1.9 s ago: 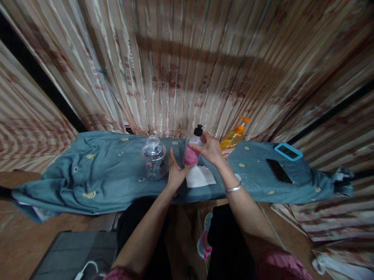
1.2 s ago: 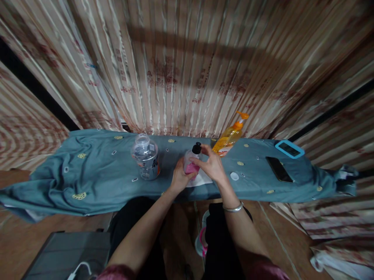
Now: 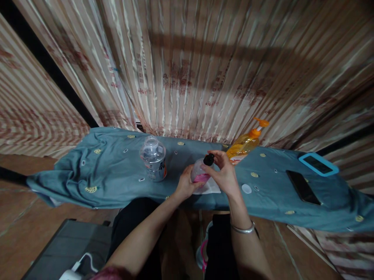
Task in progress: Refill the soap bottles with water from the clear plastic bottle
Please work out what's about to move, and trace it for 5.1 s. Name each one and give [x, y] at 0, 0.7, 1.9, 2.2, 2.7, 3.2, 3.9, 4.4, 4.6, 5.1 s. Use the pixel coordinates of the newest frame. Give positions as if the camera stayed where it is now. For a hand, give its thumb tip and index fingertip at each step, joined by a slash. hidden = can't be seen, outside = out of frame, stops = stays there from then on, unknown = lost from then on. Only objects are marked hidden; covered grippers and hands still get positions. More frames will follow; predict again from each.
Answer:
black bottle cap: [209, 159] [210, 159] [214, 160] [220, 158] [236, 173] [255, 189] [252, 190] stops
large clear water bottle with orange and silver label: [154, 159] [154, 159] [154, 159] [154, 159] [154, 159] [154, 159] [154, 159] [154, 157] [153, 160] [209, 218]
left hand: [204, 183]/[199, 169] [204, 182]/[199, 168] [205, 184]/[200, 169] [205, 184]/[200, 169] [205, 183]/[199, 165] [204, 183]/[194, 160] [181, 183]/[159, 163] [166, 162]/[145, 149] [165, 165]/[147, 154] [225, 263]/[208, 208]
right hand: [202, 166]/[208, 154] [203, 165]/[206, 154] [207, 164]/[209, 155] [217, 161]/[213, 154] [231, 170]/[232, 167] [249, 183]/[255, 181] unknown

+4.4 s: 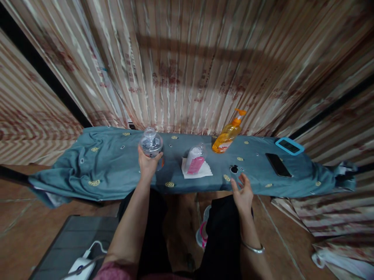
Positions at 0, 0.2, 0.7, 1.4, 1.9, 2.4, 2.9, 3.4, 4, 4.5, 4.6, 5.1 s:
large clear water bottle with orange and silver label: [152, 149] [151, 151] [203, 188] [241, 190] [231, 185] [229, 184] [233, 187] [234, 186] [236, 188] [237, 190] [238, 191] [240, 195]
left hand: [163, 153]/[143, 143] [162, 155]/[146, 147] [215, 208]/[201, 179] [204, 163]/[183, 138] [202, 162]/[196, 151] [202, 162]/[197, 151] [204, 163]/[197, 151] [204, 163]/[198, 151] [203, 163]/[197, 152] stops
right hand: [232, 178]/[238, 173] [214, 195]/[219, 186] [226, 201]/[205, 196] [263, 213]/[242, 200] [251, 202]/[239, 195] [247, 200]/[237, 192] [251, 202]/[244, 190] [252, 203]/[247, 191] [254, 203]/[248, 192] [258, 209]/[251, 197] [258, 213]/[252, 200] [262, 223]/[260, 203]

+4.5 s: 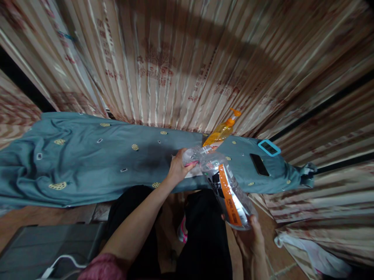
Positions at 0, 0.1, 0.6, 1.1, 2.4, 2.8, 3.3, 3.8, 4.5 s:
large clear water bottle with orange and silver label: [228, 193] [229, 194] [231, 198] [233, 200] hidden [236, 203] [236, 203] [238, 202] [239, 202]
right hand: [248, 214]/[240, 200] [248, 217]/[241, 203] [251, 227]/[248, 205] [254, 229]/[249, 205] unknown

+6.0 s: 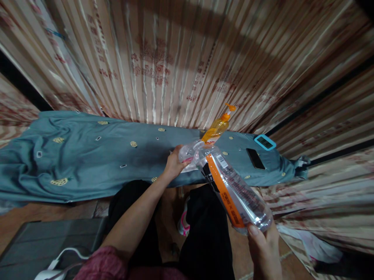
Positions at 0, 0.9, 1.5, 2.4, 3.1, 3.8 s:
right hand: [247, 219]/[249, 199] [245, 220]/[246, 201] [244, 221]/[248, 198] [246, 219]/[251, 197] [243, 221]/[250, 196] [242, 227]/[249, 200]

